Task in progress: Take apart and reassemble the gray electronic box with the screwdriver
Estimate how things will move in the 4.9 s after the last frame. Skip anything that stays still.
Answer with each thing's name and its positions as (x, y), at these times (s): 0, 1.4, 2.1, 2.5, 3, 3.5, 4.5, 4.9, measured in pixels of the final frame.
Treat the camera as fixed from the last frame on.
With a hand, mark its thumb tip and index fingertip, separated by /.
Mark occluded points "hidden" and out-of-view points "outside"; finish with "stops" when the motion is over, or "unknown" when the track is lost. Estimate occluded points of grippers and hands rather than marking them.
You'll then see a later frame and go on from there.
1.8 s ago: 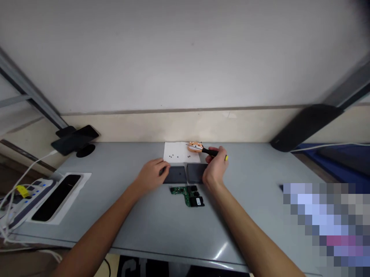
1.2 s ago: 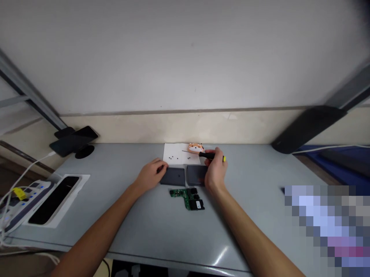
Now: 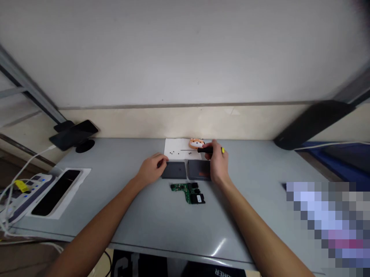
black and yellow screwdriver: (206, 150) (215, 149) (213, 149) (223, 149) (215, 151) (212, 149) (208, 149) (214, 202)
gray box shell with red lettering: (199, 170) (204, 169) (204, 169) (212, 170) (207, 170) (202, 171) (203, 170) (204, 168)
left hand: (165, 161)/(168, 163) (162, 157)/(167, 154) (165, 164)/(157, 171) stops
right hand: (215, 140)/(204, 148) (223, 142)/(214, 146) (222, 143)/(212, 146) (231, 143)/(223, 145) (224, 145)/(215, 147) (222, 144)/(211, 147) (217, 143)/(207, 148) (195, 207)/(191, 194)

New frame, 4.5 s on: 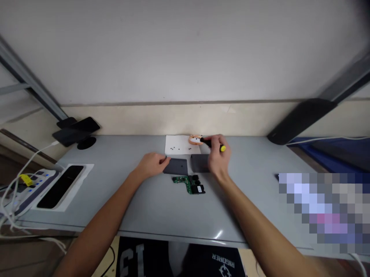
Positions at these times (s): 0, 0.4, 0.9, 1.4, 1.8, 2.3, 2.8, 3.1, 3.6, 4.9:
black and yellow screwdriver: (208, 142) (214, 191) (198, 171) (194, 172) (193, 171) (193, 170) (190, 176) (204, 158) (220, 147) (225, 142)
green circuit board: (190, 183) (189, 185) (182, 165) (178, 168) (178, 166) (178, 166) (177, 170) (181, 171) stops
flat dark gray base plate: (175, 166) (174, 168) (172, 169) (173, 172) (173, 172) (174, 172) (173, 174) (177, 174) stops
left hand: (169, 159)/(160, 169) (166, 161)/(160, 167) (164, 158)/(162, 163) (164, 165)/(165, 165) (164, 166)/(165, 167) (164, 166)/(166, 167) (163, 163)/(163, 166) (180, 169)/(182, 159) (186, 179)/(190, 162) (187, 180)/(188, 164)
right hand: (216, 137)/(207, 142) (197, 196)/(192, 185) (185, 177)/(185, 169) (181, 178)/(182, 170) (180, 176)/(180, 167) (180, 175)/(180, 168) (180, 181)/(181, 174) (194, 157)/(191, 154) (229, 132)/(215, 143) (238, 129)/(224, 140)

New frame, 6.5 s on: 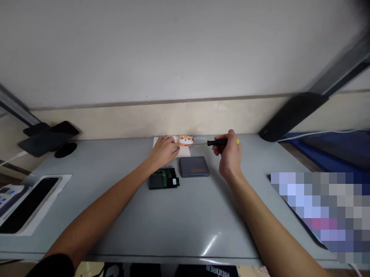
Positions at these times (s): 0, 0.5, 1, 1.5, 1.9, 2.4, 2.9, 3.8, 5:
black and yellow screwdriver: (217, 142) (200, 153) (191, 158) (193, 158) (192, 157) (193, 161) (188, 165) (172, 157) (176, 154)
tiny black screw: (165, 161) (165, 163) (164, 165) (166, 166) (166, 166) (170, 169) (174, 173) hidden hidden
left hand: (178, 149)/(179, 150) (161, 160)/(164, 162) (162, 166)/(165, 168) (165, 168)/(165, 168) (164, 168)/(165, 168) (168, 176)/(170, 163) (170, 188)/(176, 171) stops
right hand: (232, 130)/(217, 140) (209, 137)/(198, 150) (198, 144)/(190, 156) (200, 142)/(191, 155) (199, 142)/(192, 154) (195, 146)/(192, 160) (187, 151)/(189, 166) (167, 151)/(177, 159) (175, 144)/(176, 148)

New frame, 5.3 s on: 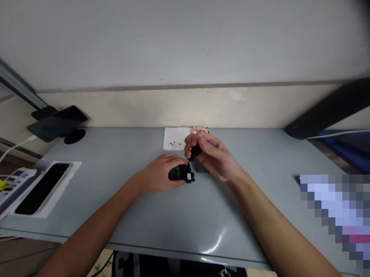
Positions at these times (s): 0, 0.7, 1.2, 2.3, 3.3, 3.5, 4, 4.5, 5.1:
black and yellow screwdriver: (195, 152) (203, 151) (205, 150) (203, 152) (200, 150) (205, 147) (207, 148) (205, 146) (204, 143)
left hand: (185, 183)/(191, 167) (186, 183)/(191, 165) (185, 184)/(191, 165) (185, 181)/(187, 171) (186, 181)/(186, 172) (186, 181)/(186, 172) (186, 181)/(187, 172) (186, 181)/(188, 170) (186, 180)/(186, 173)
right hand: (200, 136)/(196, 145) (204, 136)/(207, 145) (201, 137)/(207, 146) (200, 140)/(205, 145) (207, 132)/(205, 142) (208, 131)/(208, 141) (208, 130)/(210, 142) (208, 130)/(208, 140) (213, 125)/(199, 134)

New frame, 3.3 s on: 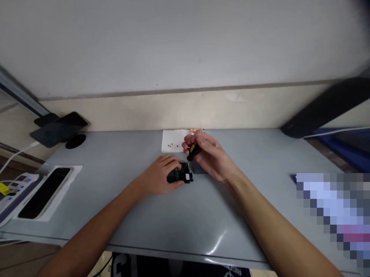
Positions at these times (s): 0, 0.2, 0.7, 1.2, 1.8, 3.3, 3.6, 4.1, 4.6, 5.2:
black and yellow screwdriver: (194, 152) (199, 149) (201, 149) (199, 147) (198, 144) (199, 145) (200, 149) (212, 136) (211, 136) (201, 141)
tiny black screw: hidden hidden hidden hidden hidden hidden (189, 143) (189, 143) (188, 144) (172, 154)
left hand: (184, 182)/(183, 173) (184, 182)/(183, 173) (184, 182)/(184, 173) (184, 182)/(186, 171) (184, 181)/(183, 174) (183, 181)/(184, 174) (184, 181)/(184, 174) (185, 181)/(186, 172) (180, 168)/(183, 161) (172, 156)/(172, 156)
right hand: (199, 134)/(199, 144) (200, 133)/(202, 143) (200, 132)/(204, 143) (201, 132)/(202, 142) (205, 128)/(193, 136) (207, 127)/(197, 138) (198, 131)/(204, 142) (213, 125)/(211, 134) (211, 126)/(212, 133) (202, 129)/(203, 138)

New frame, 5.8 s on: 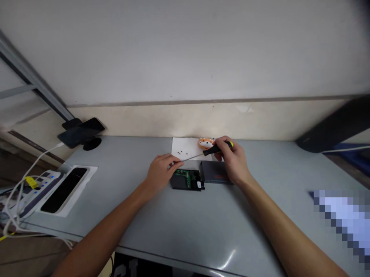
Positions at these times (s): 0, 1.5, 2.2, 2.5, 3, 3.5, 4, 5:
black and yellow screwdriver: (213, 150) (211, 151) (211, 152) (212, 152) (207, 149) (202, 152) (199, 154) (196, 156)
tiny black screw: (183, 162) (181, 160) (183, 164) (183, 164) (182, 166) (178, 171) stops
left hand: (182, 163)/(181, 166) (181, 162)/(180, 165) (183, 166)/(181, 167) (182, 166)/(180, 168) (184, 168)/(182, 170) (178, 162)/(178, 167) (178, 165)/(175, 172) (179, 166)/(177, 172)
right hand: (216, 139)/(216, 148) (214, 140)/(214, 148) (213, 141)/(214, 150) (213, 141)/(214, 149) (209, 141)/(208, 142) (205, 144)/(201, 144) (201, 146)/(198, 147) (194, 152)/(195, 151)

